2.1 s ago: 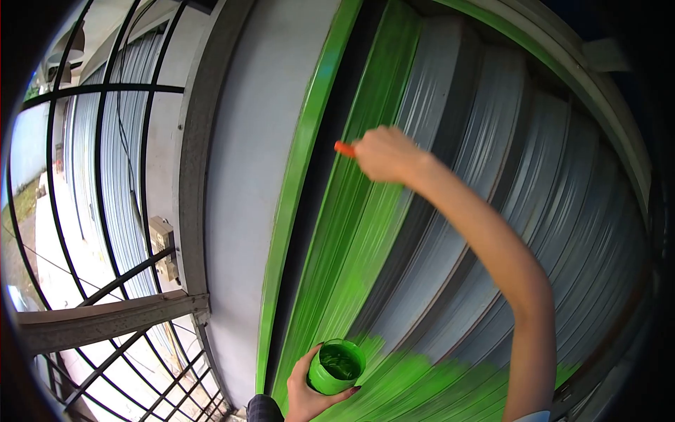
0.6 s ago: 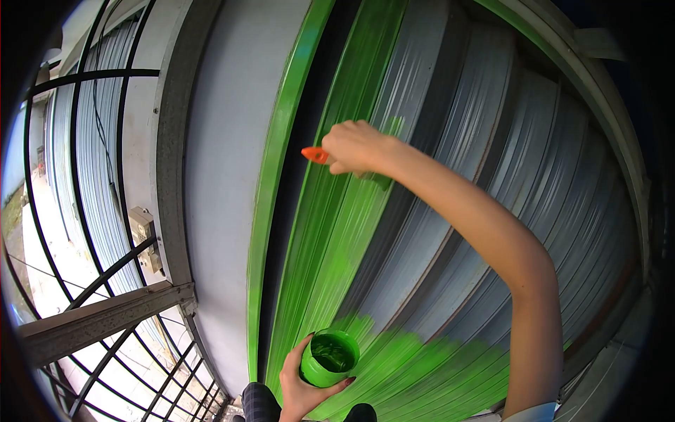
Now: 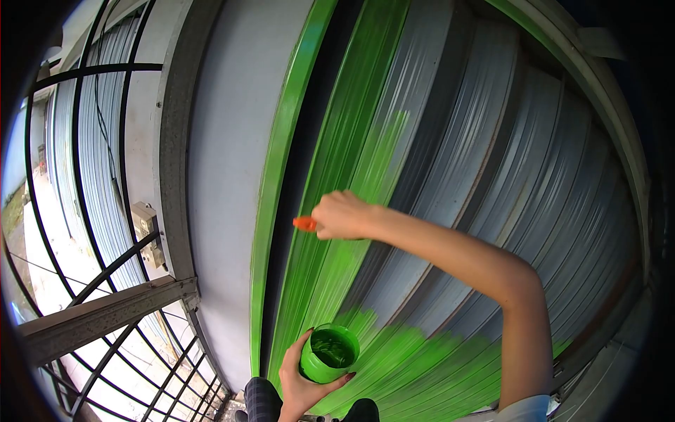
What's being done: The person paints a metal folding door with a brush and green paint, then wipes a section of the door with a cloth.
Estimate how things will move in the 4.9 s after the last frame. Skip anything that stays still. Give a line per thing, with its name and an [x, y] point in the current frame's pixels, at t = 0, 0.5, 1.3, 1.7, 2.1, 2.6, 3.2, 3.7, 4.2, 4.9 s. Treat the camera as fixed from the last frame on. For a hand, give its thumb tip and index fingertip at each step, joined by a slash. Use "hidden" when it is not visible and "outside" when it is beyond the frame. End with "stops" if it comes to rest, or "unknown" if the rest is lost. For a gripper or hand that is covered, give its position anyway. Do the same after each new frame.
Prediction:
paintbrush with orange-tipped handle: [332, 228] [356, 151] [357, 153] [324, 278] [358, 140] [318, 264] [370, 118] [365, 168] [409, 107] [404, 356]
left hand: [350, 373]/[312, 335] [353, 377]/[317, 339] [348, 379]/[311, 341] [345, 381]/[309, 343] [350, 380]/[314, 342] [348, 385]/[312, 346] [354, 380]/[319, 342] [356, 381]/[322, 343] [353, 380]/[321, 344] [329, 379]/[308, 332]
right hand: [326, 231]/[337, 223] [330, 159]/[345, 156] [323, 170]/[348, 161] [316, 271]/[324, 273] [345, 139]/[351, 141] [302, 267]/[313, 265] [362, 113]/[367, 108] [365, 173]/[367, 171] [394, 102]/[404, 106] [404, 361]/[407, 351]

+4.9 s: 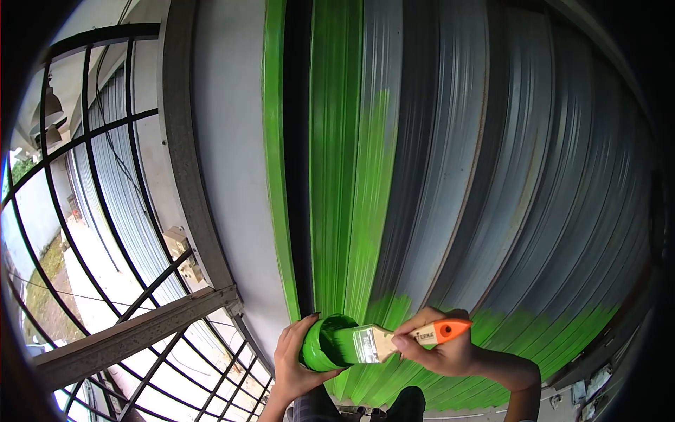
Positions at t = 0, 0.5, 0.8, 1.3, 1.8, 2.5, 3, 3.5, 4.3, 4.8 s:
paintbrush with orange-tipped handle: [395, 339] [400, 348] [391, 351] [375, 367] [385, 351] [375, 359] [367, 350] [386, 270] [341, 111] [350, 101]
green paint cup: [330, 344] [349, 355] [354, 371] [361, 380] [361, 376] [362, 374] [363, 369] [343, 350] [360, 334] [359, 335]
left hand: [342, 364]/[315, 318] [343, 372]/[341, 326] [360, 394]/[346, 346] [363, 400]/[353, 355] [364, 397]/[351, 350] [359, 388]/[349, 347] [360, 387]/[348, 344] [362, 371]/[331, 331] [381, 354]/[351, 320] [381, 354]/[348, 319]
right hand: [396, 344]/[399, 333] [395, 358]/[402, 342] [379, 356]/[390, 349] [363, 370]/[374, 360] [373, 345]/[383, 345] [361, 350]/[372, 345] [348, 342]/[371, 341] [385, 251]/[387, 260] [330, 119]/[354, 110] [347, 103]/[347, 99]

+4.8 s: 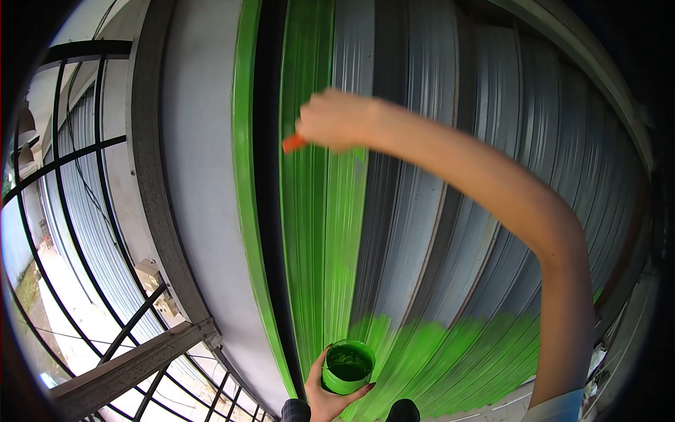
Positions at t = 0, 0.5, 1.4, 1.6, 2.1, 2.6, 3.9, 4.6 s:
paintbrush with orange-tipped handle: [327, 132] [333, 133] [349, 301] [333, 335] [299, 361] [287, 371] [289, 369] [303, 373]
green paint cup: [348, 367] [346, 373] [340, 395] [347, 394] [331, 399] [320, 402] [322, 388] [335, 387]
frayed speckled gray cloth: hidden hidden outside outside outside hidden [520, 194] [508, 110]
left hand: [373, 383]/[335, 352] [371, 388]/[332, 356] outside/[335, 372] outside/[341, 369] outside/[325, 380] outside/[319, 385] [333, 420]/[302, 382] outside/[316, 383]
right hand: [324, 134]/[323, 130] [341, 135]/[334, 132] [376, 303]/[369, 297] [365, 341]/[347, 334] [331, 365]/[319, 368] outside [511, 192]/[515, 182] [492, 111]/[496, 94]

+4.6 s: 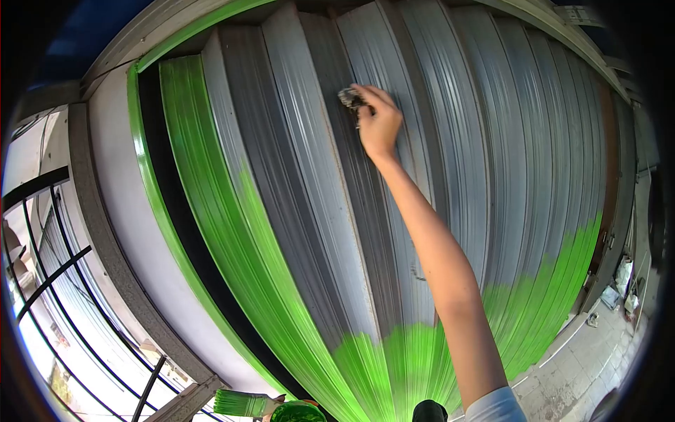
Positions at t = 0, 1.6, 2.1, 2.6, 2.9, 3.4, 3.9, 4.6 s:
paintbrush with orange-tipped handle: [264, 406] [273, 383] [275, 380] [278, 377] [290, 386] [293, 395] [290, 401] [284, 404]
green paint cup: [297, 415] [307, 388] [309, 385] [311, 382] [324, 402] [326, 412] [323, 420] [318, 419]
frayed speckled gray cloth: [355, 100] [347, 131] [350, 109] [353, 92] [374, 235] [366, 214] [385, 204] [358, 178]
left hand: outside/[283, 413] outside/[299, 393] unknown
right hand: [365, 102]/[358, 84] [365, 173]/[349, 159] unknown

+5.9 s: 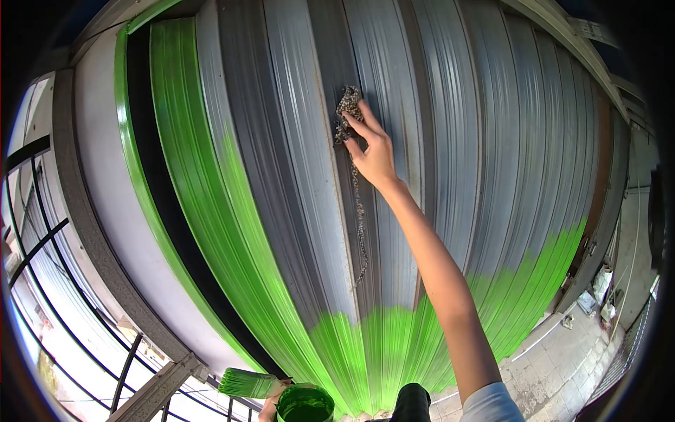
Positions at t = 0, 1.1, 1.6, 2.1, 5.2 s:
frayed speckled gray cloth: [349, 113] [362, 208] [363, 205] [304, 123] hidden
right hand: [349, 136]/[346, 110] [371, 237]/[358, 222] [375, 228]/[360, 212] [308, 155]/[308, 147] unknown

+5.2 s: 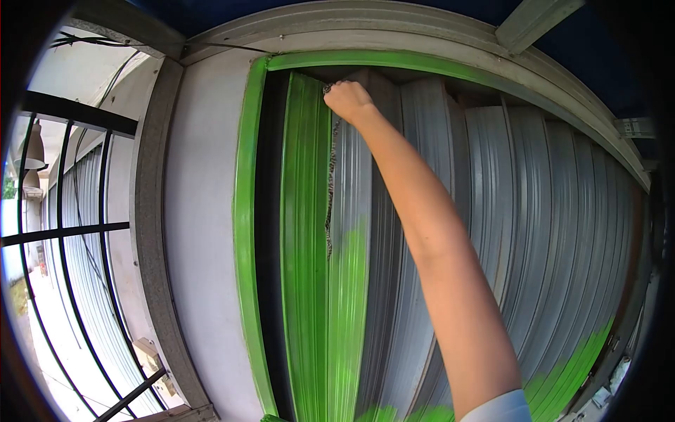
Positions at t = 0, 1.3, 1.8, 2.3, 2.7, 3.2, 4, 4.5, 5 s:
frayed speckled gray cloth: hidden hidden hidden hidden [372, 363] [382, 301] [419, 165] [407, 227] [400, 367]

